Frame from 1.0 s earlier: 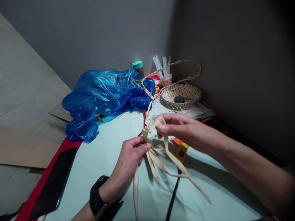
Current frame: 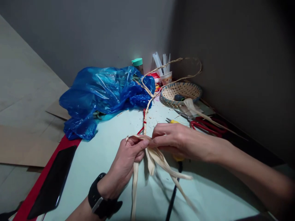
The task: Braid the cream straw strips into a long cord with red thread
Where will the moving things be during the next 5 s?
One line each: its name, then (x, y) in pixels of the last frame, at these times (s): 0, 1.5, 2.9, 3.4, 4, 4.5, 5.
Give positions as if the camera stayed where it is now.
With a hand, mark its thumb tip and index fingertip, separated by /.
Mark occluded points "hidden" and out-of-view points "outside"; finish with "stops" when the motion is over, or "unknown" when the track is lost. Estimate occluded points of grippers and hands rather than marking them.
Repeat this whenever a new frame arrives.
left hand: (153, 140)/(152, 143) (152, 141)/(150, 141) (154, 145)/(151, 145) (152, 148)/(150, 149) (154, 149)/(152, 146) (152, 148)/(150, 144) (149, 148)/(144, 145)
right hand: (157, 149)/(146, 153) (163, 161)/(171, 173) unknown

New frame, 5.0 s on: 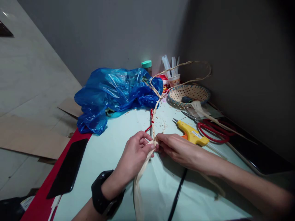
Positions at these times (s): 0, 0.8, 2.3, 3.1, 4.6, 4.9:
left hand: (157, 144)/(152, 141) (152, 141)/(149, 149) (156, 141)/(153, 142) (157, 155)/(161, 145) (157, 144)/(159, 155) (157, 146)/(159, 151)
right hand: (160, 145)/(161, 151) (158, 141)/(163, 150) (157, 140)/(159, 151) (159, 141)/(161, 152) (166, 157)/(162, 158) (159, 166)/(153, 162)

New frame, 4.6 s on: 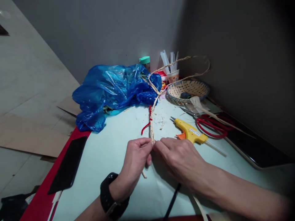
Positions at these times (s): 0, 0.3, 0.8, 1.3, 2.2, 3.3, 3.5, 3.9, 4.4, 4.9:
left hand: (155, 140)/(157, 151) (155, 141)/(157, 147) (152, 139)/(156, 140) (149, 142)/(150, 139) (148, 144)/(151, 148) (154, 165)/(161, 157) (152, 145)/(152, 145) (156, 144)/(156, 145) (157, 143)/(155, 149) (153, 143)/(154, 144)
right hand: (164, 153)/(160, 154) (157, 161)/(151, 158) (148, 142)/(152, 151) (151, 143)/(154, 152) (153, 142)/(157, 149) (154, 143)/(157, 153) (156, 143)/(155, 152) (157, 148)/(160, 155) (162, 159)/(160, 161) (157, 151)/(157, 155)

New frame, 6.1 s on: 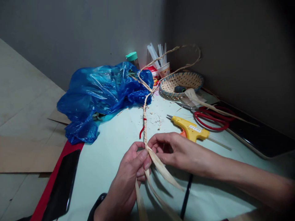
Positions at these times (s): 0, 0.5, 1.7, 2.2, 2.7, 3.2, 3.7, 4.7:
braided cream straw cord with red thread: (145, 126) (144, 127) (143, 120) (140, 122) (139, 120) (140, 116) stops
red-handled scissors: (201, 115) (201, 115) hidden (195, 111) (186, 117) (173, 125) (169, 138) (167, 143)
left hand: (151, 146)/(148, 148) (151, 148)/(151, 151) (148, 150)/(143, 150) (145, 146)/(139, 151) (144, 143)/(140, 151) (143, 135)/(142, 144) (140, 134)/(137, 142) (140, 134)/(134, 148)
right hand: (153, 156)/(149, 155) (155, 146)/(151, 150) (189, 117)/(190, 119) (205, 117)/(206, 121) unknown

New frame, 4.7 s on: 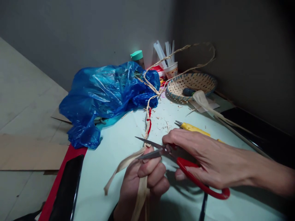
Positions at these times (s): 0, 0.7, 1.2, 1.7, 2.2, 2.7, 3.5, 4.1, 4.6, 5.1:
braided cream straw cord with red thread: (147, 126) (149, 127) (149, 128) (155, 132) (153, 136) (156, 140) (157, 140) (157, 140) (157, 141) (156, 144)
red-handled scissors: (181, 158) (177, 159) (181, 161) (198, 120) (200, 121) stops
left hand: (150, 148)/(143, 164) (153, 151)/(150, 169) (159, 152)/(153, 167) (163, 157)/(165, 171) (161, 160)/(161, 181) (158, 171)/(163, 187) (180, 196)/(183, 186) (172, 167)/(172, 168) (167, 169)/(168, 187) (167, 171)/(174, 178)
right hand: (174, 173)/(169, 154) (174, 165)/(168, 159) (171, 169)/(166, 160) (195, 121)/(200, 120) (165, 157)/(167, 159) (160, 160)/(167, 169) (164, 169)/(165, 171) (166, 170)/(168, 174) (173, 180)/(179, 184) (170, 176)/(169, 169)

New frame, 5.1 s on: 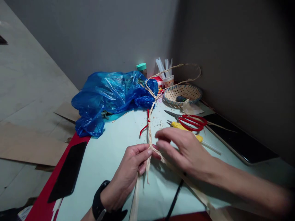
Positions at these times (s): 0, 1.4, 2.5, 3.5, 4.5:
left hand: (155, 147)/(160, 154) (159, 174)/(165, 170) (156, 150)/(158, 157) (156, 151)/(153, 147) (148, 151)/(149, 155)

